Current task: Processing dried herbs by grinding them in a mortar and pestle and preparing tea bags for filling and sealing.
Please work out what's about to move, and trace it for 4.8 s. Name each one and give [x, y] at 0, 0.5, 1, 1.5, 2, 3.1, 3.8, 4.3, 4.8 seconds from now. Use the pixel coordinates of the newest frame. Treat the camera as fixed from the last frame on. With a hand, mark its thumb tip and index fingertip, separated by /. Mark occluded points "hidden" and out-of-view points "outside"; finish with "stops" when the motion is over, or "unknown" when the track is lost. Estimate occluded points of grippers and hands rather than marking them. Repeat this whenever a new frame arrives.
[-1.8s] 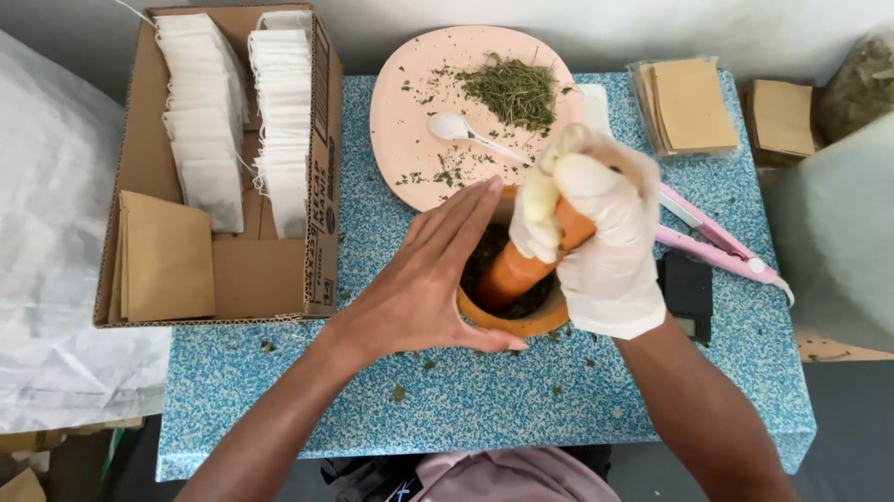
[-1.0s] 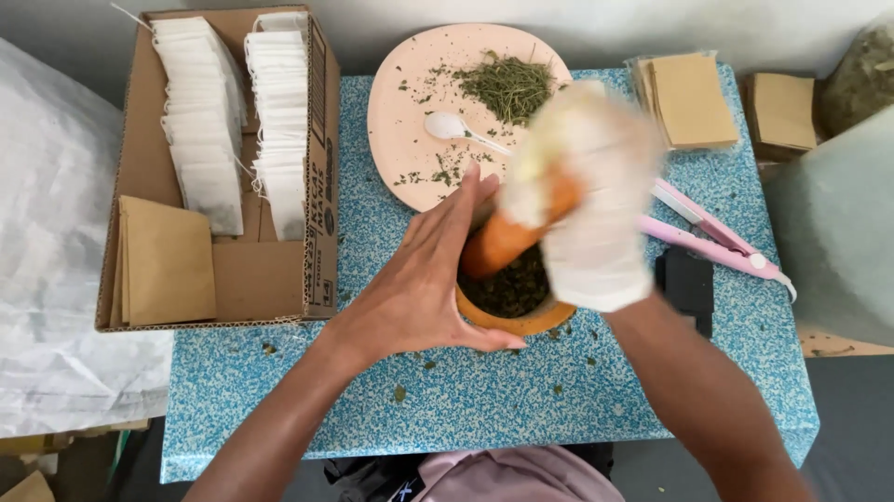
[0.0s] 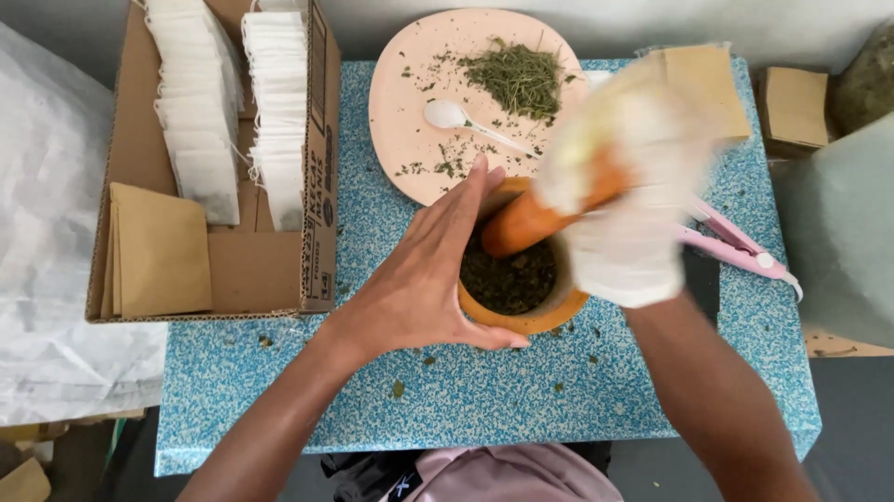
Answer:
orange wooden pestle: [573, 188] [578, 201] [545, 192] [606, 242] [565, 237] [578, 199] [577, 209] [583, 255] [551, 238]
right hand: [654, 99]/[603, 136] [597, 150]/[582, 155] [529, 123]/[527, 163] [591, 219]/[574, 227] [556, 183]/[545, 215] [590, 134]/[581, 150] [565, 158]/[568, 181] [574, 213]/[566, 225] [542, 191]/[534, 210]

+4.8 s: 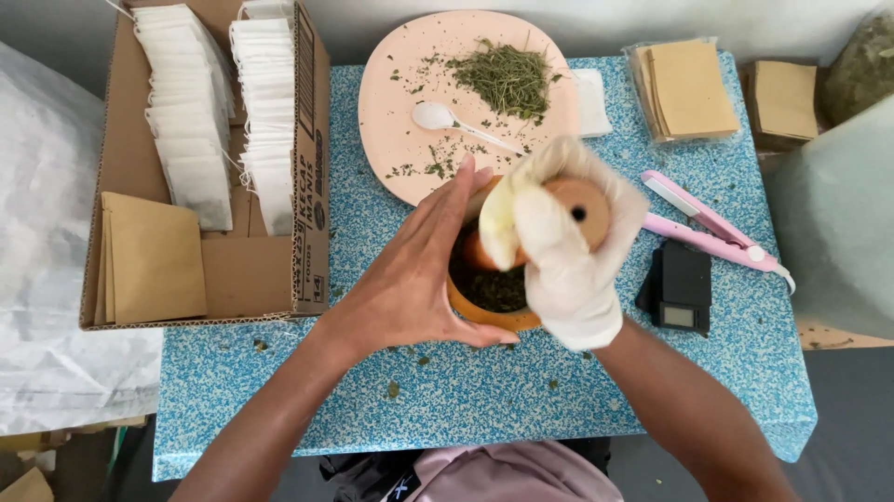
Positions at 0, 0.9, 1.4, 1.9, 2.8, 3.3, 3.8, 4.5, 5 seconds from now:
orange wooden pestle: [528, 234] [587, 238] [601, 239] [589, 223] [608, 205] [612, 203] [592, 213] [550, 234] [579, 233]
right hand: [515, 188]/[513, 207] [599, 210]/[590, 203] [586, 244]/[616, 191] [661, 171]/[619, 171] [732, 132]/[651, 140] [719, 138]/[658, 128] [673, 148]/[625, 133] [560, 199]/[543, 195] [582, 193]/[589, 173]

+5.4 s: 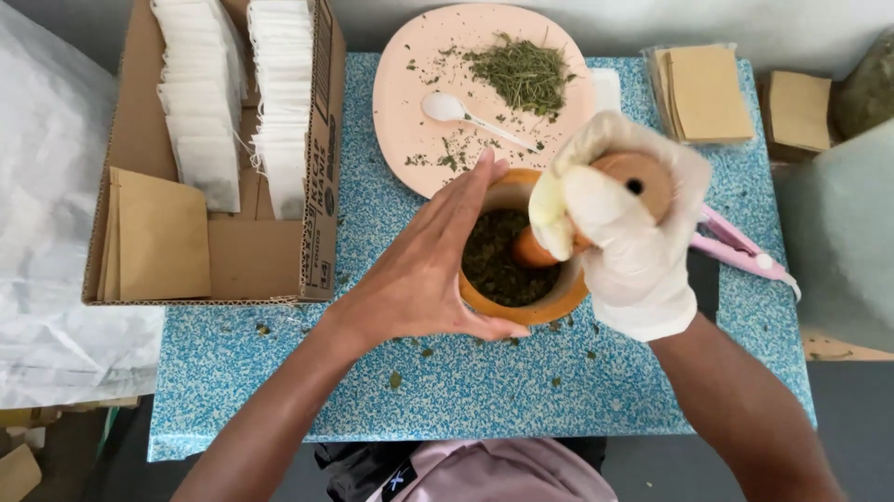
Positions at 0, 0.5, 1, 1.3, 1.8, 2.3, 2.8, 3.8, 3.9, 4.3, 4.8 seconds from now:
orange wooden pestle: [576, 219] [592, 220] [611, 238] [568, 227] [577, 228] [611, 224] [591, 238] [570, 236] [590, 235] [604, 231] [649, 216]
right hand: [572, 178]/[573, 186] [584, 184]/[579, 193] [632, 218]/[620, 193] [579, 185]/[579, 189] [580, 196]/[585, 174] [583, 240]/[655, 164] [579, 245]/[603, 190] [592, 166]/[566, 177] [631, 157]/[604, 163] [626, 189]/[623, 164] [766, 153]/[693, 152]

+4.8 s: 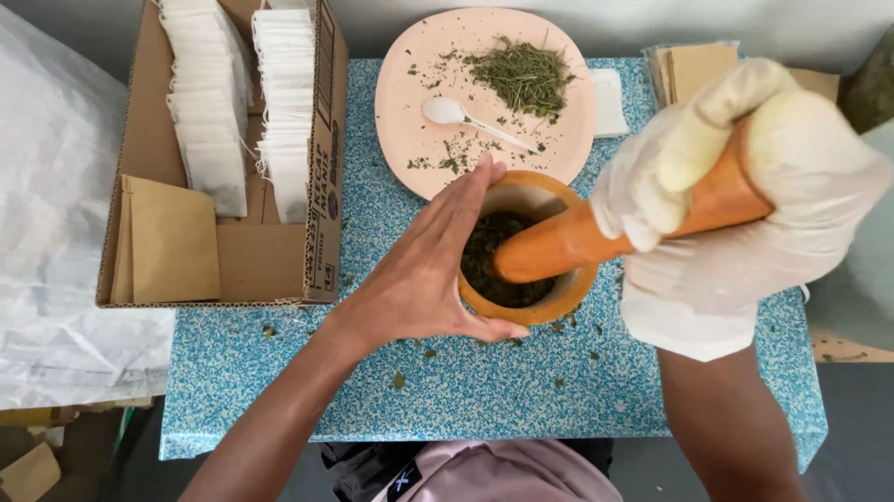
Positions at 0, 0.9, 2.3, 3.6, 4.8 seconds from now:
orange wooden pestle: [640, 212] [579, 219] [575, 210] [577, 205] [546, 221]
left hand: [522, 344]/[485, 162] [523, 343]/[488, 161] [535, 342]/[501, 181] [534, 342]/[496, 184] [521, 345]/[493, 179]
right hand: [751, 148]/[682, 148] [649, 137]/[596, 185] [607, 130]/[589, 139] [582, 144]/[576, 151] [558, 140]/[537, 174]

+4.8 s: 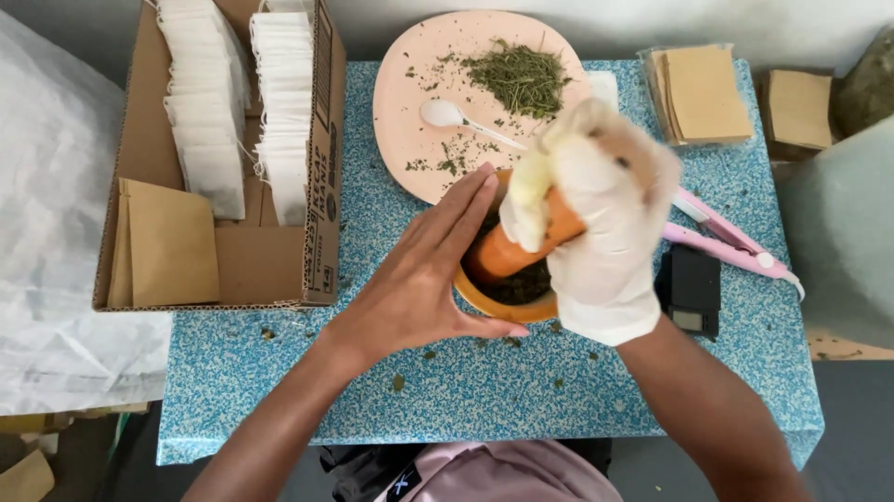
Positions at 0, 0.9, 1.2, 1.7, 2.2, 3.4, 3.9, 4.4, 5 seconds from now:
orange wooden pestle: [546, 223] [555, 241] [584, 232] [562, 228] [594, 206] [570, 206] [591, 205] [578, 196] [579, 197]
left hand: [520, 347]/[492, 182] [523, 347]/[493, 184] [524, 343]/[491, 183] [515, 345]/[499, 172] [522, 336]/[493, 183] [529, 332]/[482, 185] [532, 329]/[482, 185] [533, 329]/[479, 187] [519, 338]/[488, 172]
right hand: [558, 143]/[537, 177] [567, 179]/[560, 189] [608, 165]/[589, 178] [565, 148]/[557, 176] [622, 122]/[587, 155] [617, 130]/[592, 146] [611, 136]/[597, 142] [594, 124]/[581, 146] [604, 121]/[587, 139]

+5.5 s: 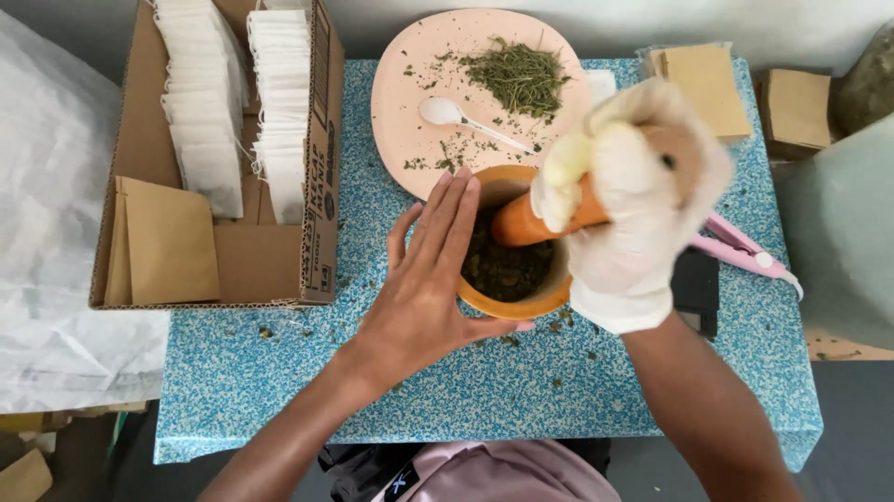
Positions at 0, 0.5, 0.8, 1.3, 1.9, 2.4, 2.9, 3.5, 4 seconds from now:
orange wooden pestle: [580, 199] [576, 205] [583, 200] [555, 211] [562, 218] [550, 213] [606, 211] [550, 210] [551, 201]
left hand: [530, 332]/[473, 188] [521, 344]/[480, 180] [502, 338]/[471, 176] [518, 326]/[461, 186] [525, 325]/[457, 190] [533, 319]/[460, 184] [511, 324]/[473, 178] stops
right hand: [594, 134]/[582, 146] [586, 135]/[580, 154] [577, 145]/[572, 160] [522, 194]/[519, 195] [526, 179]/[526, 202] [507, 190]/[503, 213] [595, 148]/[584, 157] [566, 130]/[543, 178] [555, 139]/[543, 145]

